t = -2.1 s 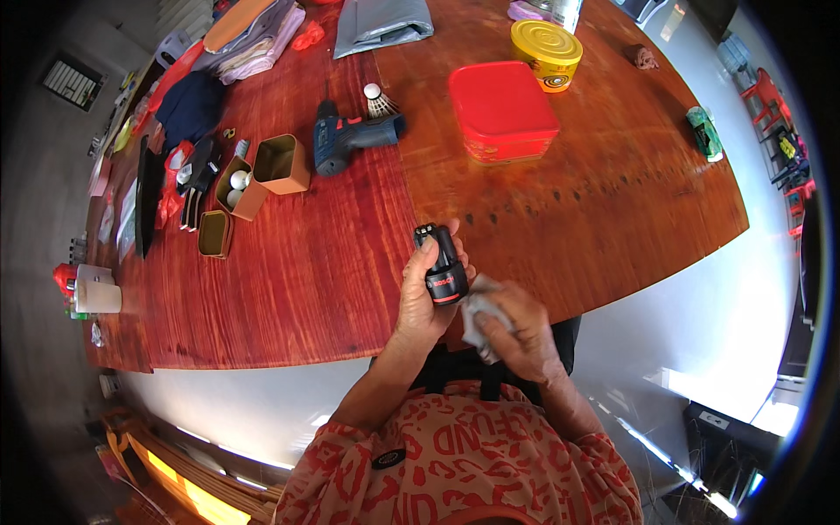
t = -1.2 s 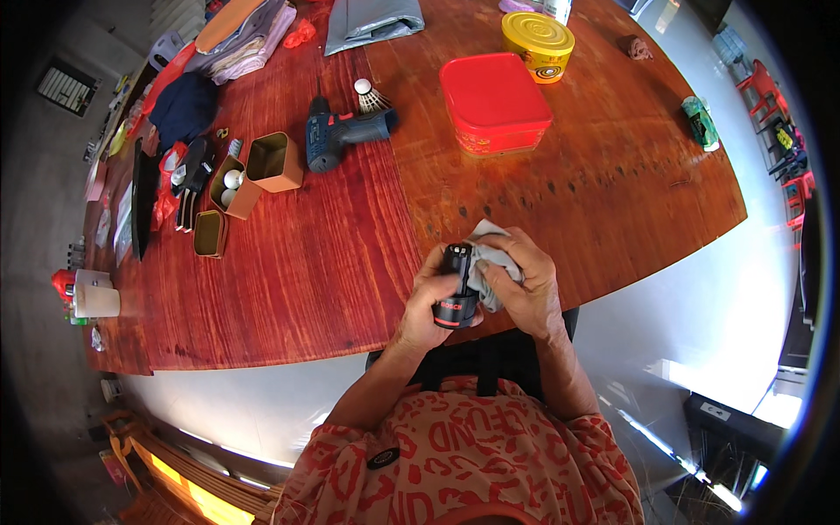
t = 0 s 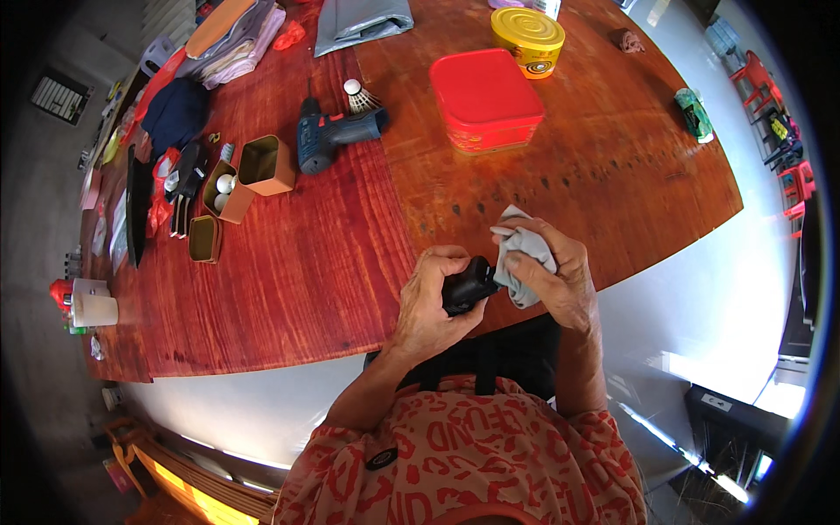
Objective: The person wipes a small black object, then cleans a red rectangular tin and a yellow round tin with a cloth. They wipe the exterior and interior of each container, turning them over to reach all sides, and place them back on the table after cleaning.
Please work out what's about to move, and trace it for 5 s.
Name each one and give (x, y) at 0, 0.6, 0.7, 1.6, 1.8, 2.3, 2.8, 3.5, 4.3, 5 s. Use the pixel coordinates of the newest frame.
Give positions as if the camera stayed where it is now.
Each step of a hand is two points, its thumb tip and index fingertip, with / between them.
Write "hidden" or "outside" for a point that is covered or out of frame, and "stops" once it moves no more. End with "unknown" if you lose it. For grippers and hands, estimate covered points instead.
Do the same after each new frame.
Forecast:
black drill battery: (469, 285) (461, 275) (458, 268) (460, 268) (455, 264) (448, 262) (448, 265) (444, 267) (431, 255) (415, 244)
grey cloth: (522, 257) (520, 241) (494, 242) (484, 234) (481, 245) (481, 264) (484, 262) (479, 254) (467, 278) (454, 270)
left hand: (484, 298)/(464, 263) (478, 291)/(467, 252) (460, 260)/(460, 236) (449, 254)/(463, 239) (435, 242)/(455, 235) (424, 236)/(448, 229) (413, 238)/(449, 235) (414, 239)/(442, 235) (441, 246)/(434, 225) (407, 231)/(425, 226)
right hand: (508, 260)/(501, 230) (512, 228)/(510, 200) (489, 247)/(492, 208) (474, 251)/(472, 208) (472, 271)/(478, 220) (484, 289)/(479, 249) (488, 284)/(477, 256) (488, 276)/(476, 239) (474, 294)/(468, 258) (445, 289)/(444, 256)

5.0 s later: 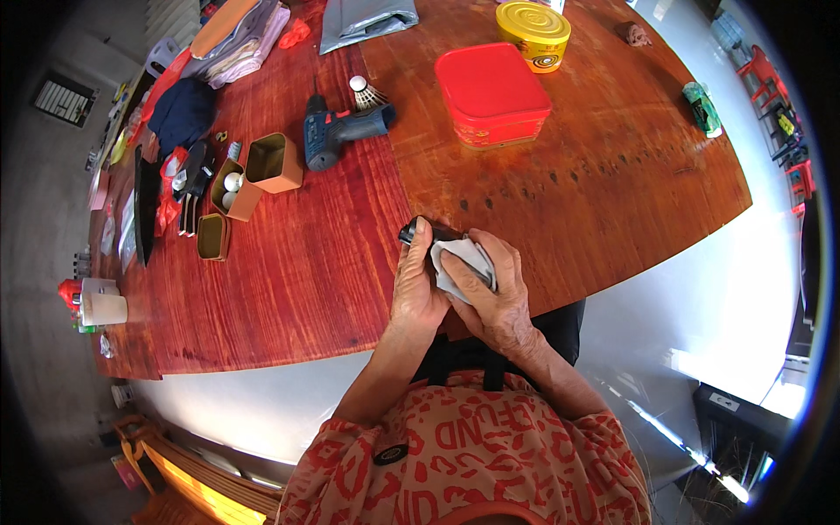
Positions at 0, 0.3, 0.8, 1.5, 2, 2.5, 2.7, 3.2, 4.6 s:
black drill battery: (423, 240) (456, 251) (455, 256) (462, 254) (470, 247) (403, 114) (407, 96) (406, 101) (402, 91)
grey cloth: (462, 266) (501, 241) (501, 242) (502, 238) (513, 230) (489, 227) (487, 230) (487, 235) (538, 257)
red rectangular tin: (492, 93) (492, 93) (492, 93) (492, 93) (492, 93) (492, 93) (492, 93) (492, 93) (473, 177)
left hand: (414, 227)/(433, 222) (441, 238)/(439, 237) (472, 264)/(462, 251) (450, 252)/(461, 252) (470, 253)/(461, 243) (417, 123)/(394, 101) (419, 107)/(400, 86) (415, 108)/(400, 88) (432, 206)/(413, 177)
right hand: (453, 286)/(451, 253) (488, 264)/(484, 230) (495, 268)/(484, 244) (497, 254)/(485, 222) (510, 224)/(511, 197) (491, 239)/(491, 205) (490, 243)/(491, 208) (488, 249)/(491, 212) (539, 259)/(537, 210)

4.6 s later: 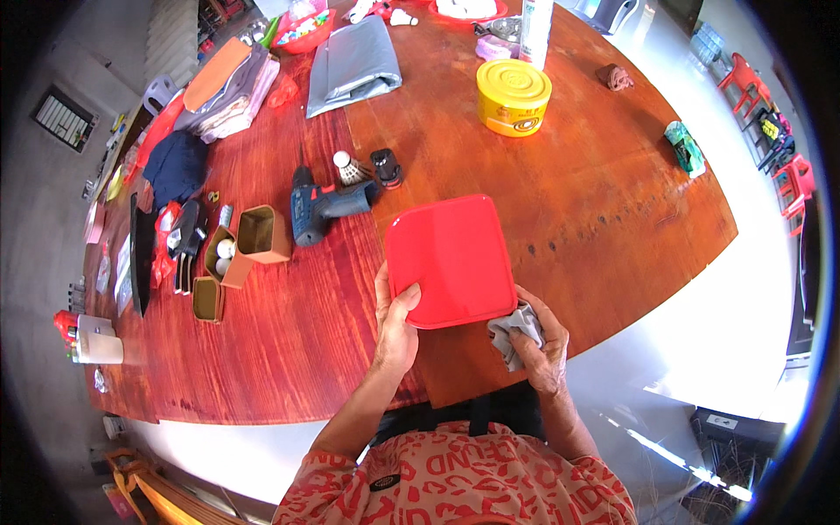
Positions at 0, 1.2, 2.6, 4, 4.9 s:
grey cloth: (514, 333) (455, 259) (465, 258) (503, 256) (460, 326)
red rectangular tin: (451, 261) (445, 292) (462, 298) (470, 305) (461, 306)
left hand: (414, 288)/(396, 256) (398, 308)/(395, 274) (398, 284)/(418, 284) (398, 297)/(418, 293) (393, 295)/(400, 308)
right hand: (515, 335)/(514, 288) (465, 282)/(450, 251) (476, 287)/(459, 254) (499, 276)/(498, 244) (476, 346)/(465, 323)

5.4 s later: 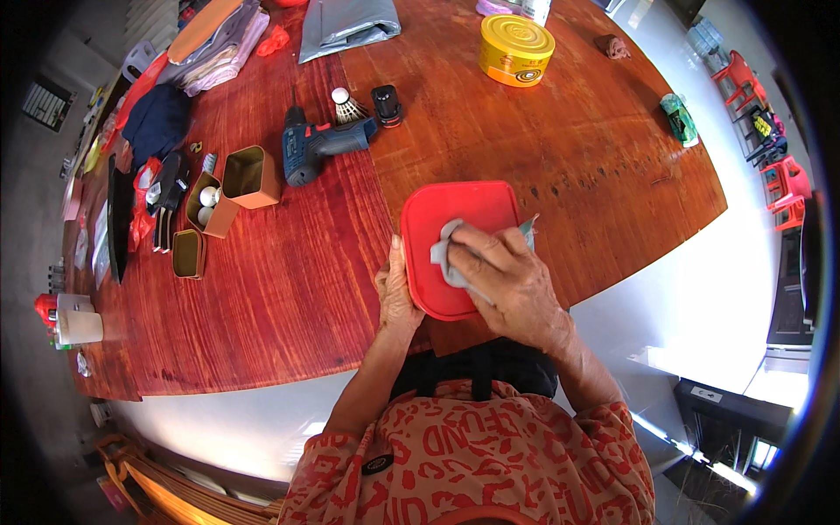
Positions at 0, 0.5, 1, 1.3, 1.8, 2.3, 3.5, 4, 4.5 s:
grey cloth: (455, 255) (417, 241) (428, 246) (475, 283) (511, 238) (506, 246) (532, 248) (553, 259) (522, 294)
red rectangular tin: (461, 249) (469, 250) (466, 249) (462, 248) (461, 244) (460, 245) (493, 255) (480, 240) (486, 258)
left hand: (390, 238)/(403, 255) (394, 240)/(417, 242) (393, 238)/(418, 245) (388, 238)/(406, 249) (388, 234)/(412, 235) (391, 236)/(413, 241) (482, 277)/(462, 273) (516, 310)/(488, 306) (502, 322)/(485, 318)
right hand: (472, 279)/(458, 255) (437, 265)/(418, 238) (455, 272)/(431, 251) (498, 304)/(477, 285) (525, 262)/(516, 237) (524, 271)/(513, 241) (539, 285)/(536, 250) (559, 282)/(554, 242) (530, 322)/(528, 305)

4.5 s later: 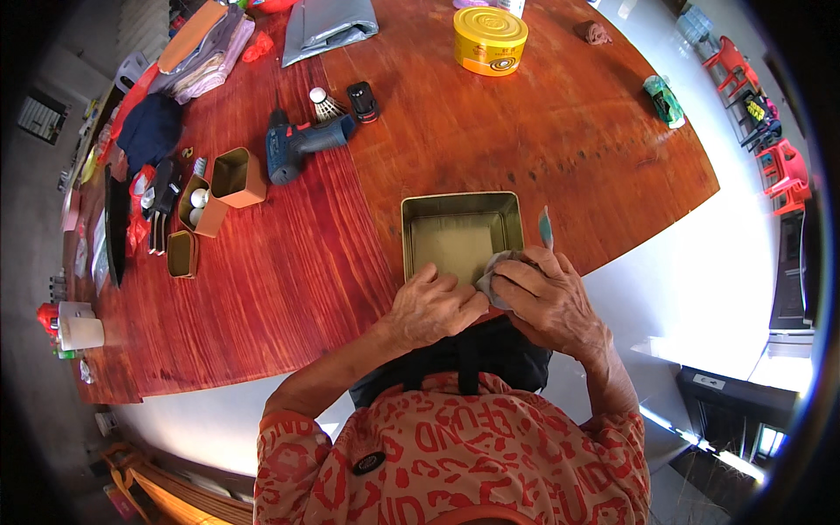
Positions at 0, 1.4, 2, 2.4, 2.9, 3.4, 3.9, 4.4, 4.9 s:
grey cloth: (497, 277) (436, 198) (412, 277) (402, 226) (405, 278) (397, 267) (410, 212) (413, 224) (421, 204)
red rectangular tin: (462, 244) (413, 209) (427, 222) (444, 231) (435, 227) (439, 224) (456, 227) (451, 230) (448, 233)
left hand: (482, 308)/(464, 303) (381, 234)/(333, 187) (375, 226)/(355, 179) (378, 235)/(373, 189) (351, 235)/(378, 209) (354, 242)/(373, 207) (385, 243)/(377, 197) (385, 247)/(380, 204) (382, 243)/(371, 197)
right hand: (508, 306)/(504, 287) (454, 226)/(440, 202) (424, 285)/(406, 276) (395, 218)/(385, 200) (406, 279)/(386, 255) (402, 271)/(370, 243) (411, 201)/(403, 181) (398, 258)/(385, 233) (435, 211)/(432, 174)

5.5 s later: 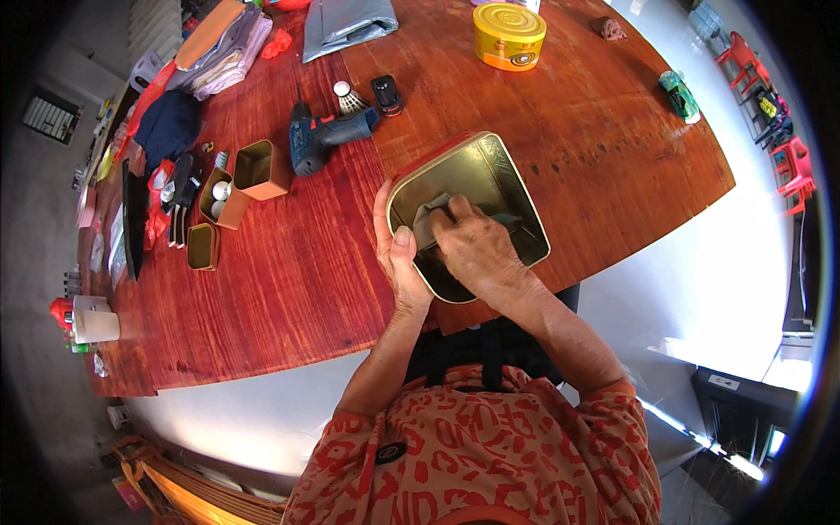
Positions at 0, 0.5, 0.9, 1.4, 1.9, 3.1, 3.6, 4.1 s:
grey cloth: (432, 219) (443, 204) (436, 203) (450, 196) (450, 244) (438, 213) (450, 249) (447, 288)
left hand: (402, 229)/(393, 187) (405, 238)/(396, 195) (397, 235)/(385, 188) (417, 236)/(387, 187) (423, 240)/(386, 187) (400, 234)/(381, 183) (419, 245)/(386, 184) (417, 243)/(384, 183)
right hand: (448, 235)/(448, 218) (431, 248)/(417, 227) (455, 223)/(454, 204) (468, 213)/(466, 185) (458, 253)/(470, 246) (414, 256)/(395, 234) (458, 249)/(465, 247) (458, 284)/(460, 278)

